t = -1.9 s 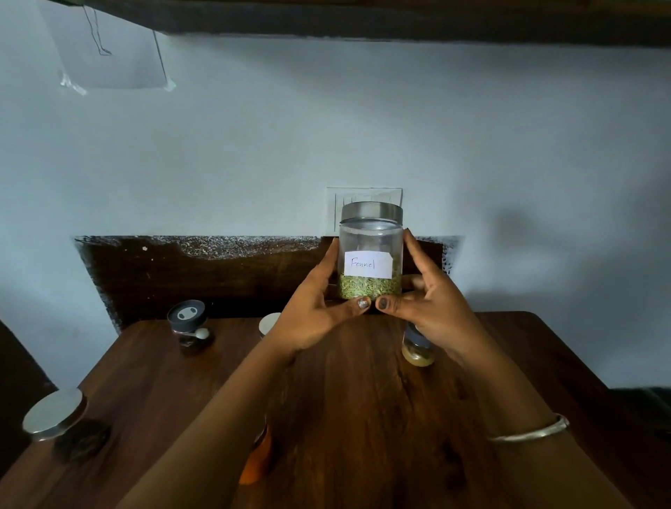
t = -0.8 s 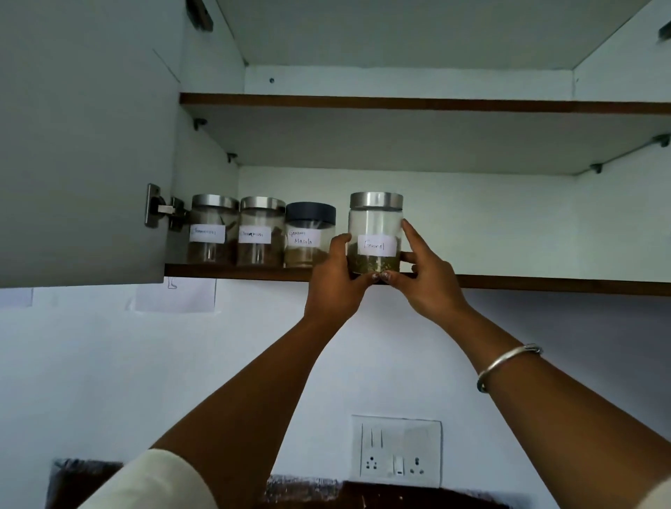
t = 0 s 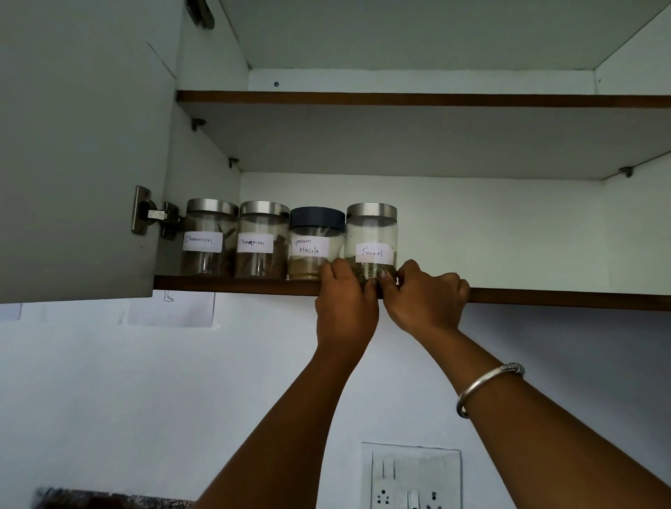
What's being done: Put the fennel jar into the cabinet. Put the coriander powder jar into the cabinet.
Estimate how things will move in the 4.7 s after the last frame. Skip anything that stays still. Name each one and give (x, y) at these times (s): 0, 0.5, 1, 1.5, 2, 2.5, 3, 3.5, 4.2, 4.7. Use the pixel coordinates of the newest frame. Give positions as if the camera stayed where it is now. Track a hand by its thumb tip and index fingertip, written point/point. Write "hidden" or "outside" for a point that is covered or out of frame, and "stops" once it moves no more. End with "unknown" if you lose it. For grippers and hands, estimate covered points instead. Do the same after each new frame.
left hand: (367, 276)/(350, 266) (387, 372)/(372, 307) outside outside outside outside outside outside outside outside
right hand: (384, 270)/(401, 280) (380, 360)/(413, 304) outside outside outside outside outside outside outside outside

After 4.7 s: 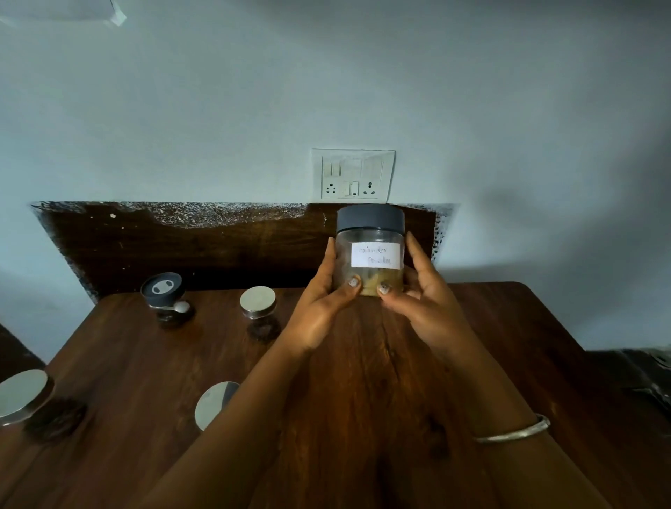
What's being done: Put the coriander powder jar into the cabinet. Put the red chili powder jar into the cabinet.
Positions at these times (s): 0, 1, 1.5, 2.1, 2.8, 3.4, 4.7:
coriander powder jar with dark lid: (370, 251) (403, 41) outside outside outside outside hidden
red chili powder jar with steel lid: (220, 409) hidden hidden hidden hidden hidden (237, 405)
left hand: (358, 284)/(334, 239) (373, 103)/(358, 31) outside outside outside (289, 184)/(272, 114) (214, 413)/(202, 361)
right hand: (371, 293)/(403, 233) (394, 130)/(452, 21) outside outside outside (274, 171)/(281, 121) (215, 413)/(249, 361)

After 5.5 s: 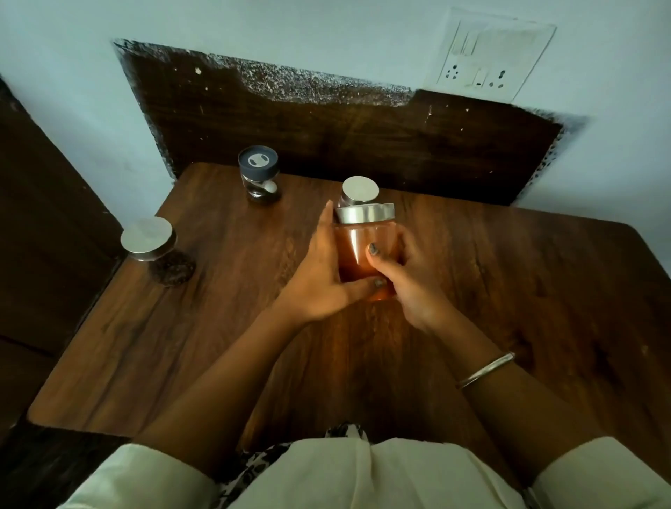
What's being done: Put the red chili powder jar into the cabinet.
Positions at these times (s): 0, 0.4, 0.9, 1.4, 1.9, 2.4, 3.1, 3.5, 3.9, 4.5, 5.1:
red chili powder jar with steel lid: (366, 253) (359, 248) (352, 237) (362, 229) (369, 240) (370, 245) (505, 157) outside outside hidden outside
left hand: (387, 282)/(333, 195) (373, 278)/(322, 202) (365, 276)/(334, 207) (372, 281)/(328, 197) (366, 288)/(339, 203) (365, 296)/(337, 201) (488, 215)/(459, 103) outside unknown
right hand: (367, 248)/(375, 219) (367, 254)/(359, 227) (367, 268)/(376, 217) (373, 272)/(393, 208) (379, 290)/(406, 204) (375, 298)/(403, 206) (501, 215)/(553, 116) outside unknown

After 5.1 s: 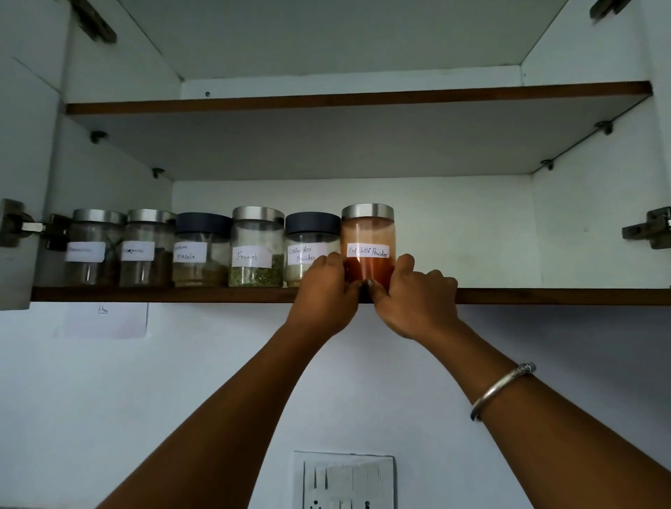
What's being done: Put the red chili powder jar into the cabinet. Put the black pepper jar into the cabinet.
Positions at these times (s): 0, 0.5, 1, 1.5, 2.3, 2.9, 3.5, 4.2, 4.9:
left hand: (357, 277)/(348, 263) (366, 323)/(355, 277) (200, 503)/(224, 414) outside outside outside outside outside unknown
right hand: (367, 281)/(398, 268) (355, 319)/(406, 267) outside/(218, 423) outside outside outside outside outside outside

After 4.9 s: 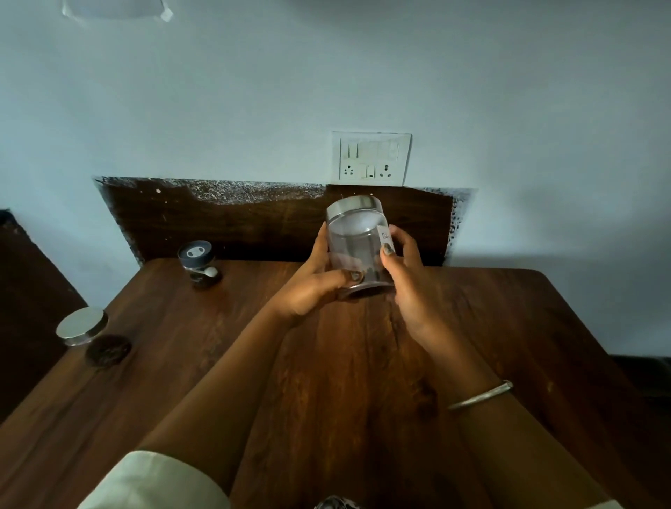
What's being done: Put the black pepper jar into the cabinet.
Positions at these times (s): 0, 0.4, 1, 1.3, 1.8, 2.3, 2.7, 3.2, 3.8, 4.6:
black pepper jar with steel lid: (361, 247) (350, 240) (358, 239) (364, 234) (376, 224) (430, 109) outside outside outside outside
left hand: (360, 280)/(346, 221) (352, 276)/(324, 214) (360, 287)/(333, 210) (370, 283)/(340, 201) (367, 272)/(346, 183) (420, 179)/(394, 61) outside outside outside (435, 14)/outside
right hand: (377, 246)/(376, 229) (358, 249)/(376, 217) (362, 286)/(389, 218) (367, 279)/(395, 206) (372, 269)/(412, 190) (418, 179)/(486, 80) outside outside outside (411, 41)/outside

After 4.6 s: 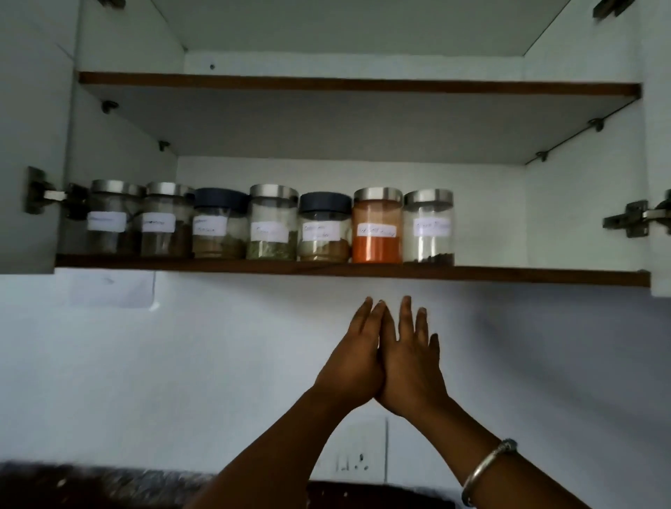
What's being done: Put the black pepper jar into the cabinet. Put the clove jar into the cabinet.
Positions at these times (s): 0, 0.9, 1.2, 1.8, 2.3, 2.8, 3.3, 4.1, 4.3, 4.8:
left hand: (381, 347)/(381, 293) outside outside outside outside outside outside outside outside outside
right hand: (361, 365)/(385, 296) outside outside outside outside outside outside outside outside outside

